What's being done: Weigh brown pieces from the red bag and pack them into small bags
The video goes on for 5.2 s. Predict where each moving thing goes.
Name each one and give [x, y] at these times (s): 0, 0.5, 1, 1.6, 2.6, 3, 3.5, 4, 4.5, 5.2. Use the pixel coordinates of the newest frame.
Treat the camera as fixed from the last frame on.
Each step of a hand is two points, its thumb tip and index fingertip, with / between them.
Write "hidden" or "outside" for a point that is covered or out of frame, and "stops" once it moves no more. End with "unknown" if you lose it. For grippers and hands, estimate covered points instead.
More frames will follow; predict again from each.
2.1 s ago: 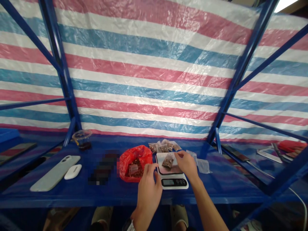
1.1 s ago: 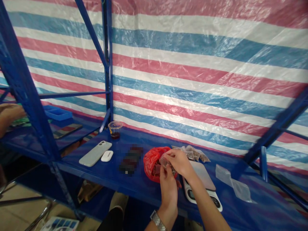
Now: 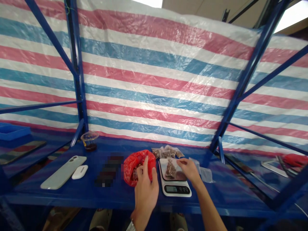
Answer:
small clear bag of brown pieces: [170, 169] [172, 169] [172, 169] [171, 167] [156, 169] [157, 170] [158, 173] [157, 174] [179, 150] [170, 153]
left hand: [152, 168]/[147, 157] [153, 171]/[151, 161] [154, 175]/[158, 170] [160, 173]/[162, 170] [156, 162]/[158, 165] [158, 163]/[159, 164] [159, 165]/[159, 165] [155, 166]/[154, 169] [161, 172]/[166, 165] [167, 184]/[178, 180]
right hand: [177, 160]/[176, 163] [185, 161]/[183, 166] [182, 161]/[181, 169] [176, 159]/[175, 163] [162, 163]/[159, 165] [161, 163]/[159, 165] [160, 163]/[157, 167] [158, 166]/[156, 166] [181, 145]/[182, 147] [196, 161]/[193, 158]

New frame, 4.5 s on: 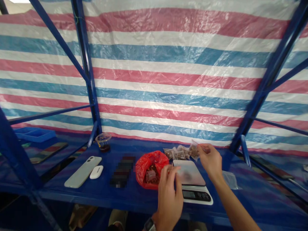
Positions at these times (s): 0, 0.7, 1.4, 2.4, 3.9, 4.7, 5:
small clear bag of brown pieces: [194, 151] [185, 153] stops
small clear zip bag: [216, 168] [212, 168] [177, 175] [143, 162] [148, 165] [147, 163] [144, 158]
small clear scoop cup: [151, 175] [151, 175] [151, 175] [156, 172] [164, 169] [162, 170] [158, 165]
red plastic bag of brown pieces: [151, 169] [151, 169] [151, 169] [151, 169] [161, 167] [161, 167] [158, 166]
left hand: [176, 176]/[181, 168] [184, 189]/[196, 186] [184, 175]/[184, 171] [151, 161]/[144, 156] [151, 167]/[152, 162] [150, 164]/[150, 161] [150, 158]/[147, 153]
right hand: [197, 146]/[197, 147] [214, 162]/[210, 159] [181, 177]/[180, 182] [155, 177]/[150, 172] [168, 171]/[164, 166] [164, 172]/[160, 167] [162, 167]/[161, 164]

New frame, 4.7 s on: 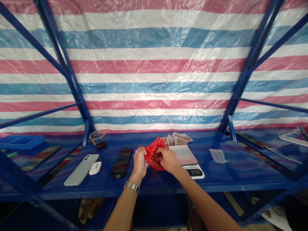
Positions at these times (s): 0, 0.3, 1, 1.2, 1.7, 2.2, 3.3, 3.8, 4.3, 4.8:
small clear zip bag: [142, 153] [139, 148] [150, 151] [152, 152] [147, 151] [148, 159] [145, 157] stops
small clear scoop cup: [158, 157] [154, 153] [156, 147] [155, 150] [152, 148] [157, 151] [157, 156] [156, 155] [151, 151] [155, 148]
left hand: [146, 153]/[146, 151] [145, 148]/[142, 144] [156, 152]/[155, 146] [157, 152]/[156, 146] [150, 151]/[150, 147] [150, 158]/[146, 157] [151, 161]/[147, 156] [150, 155]/[148, 154] [152, 155]/[150, 152] [149, 158]/[147, 154]
right hand: [160, 158]/[156, 155] [158, 154]/[157, 151] [160, 148]/[157, 144] [160, 150]/[152, 147] [156, 148]/[148, 146] [162, 151]/[155, 147] [163, 158]/[154, 154] [161, 158]/[155, 154] [156, 153]/[146, 151] [160, 149]/[152, 147]

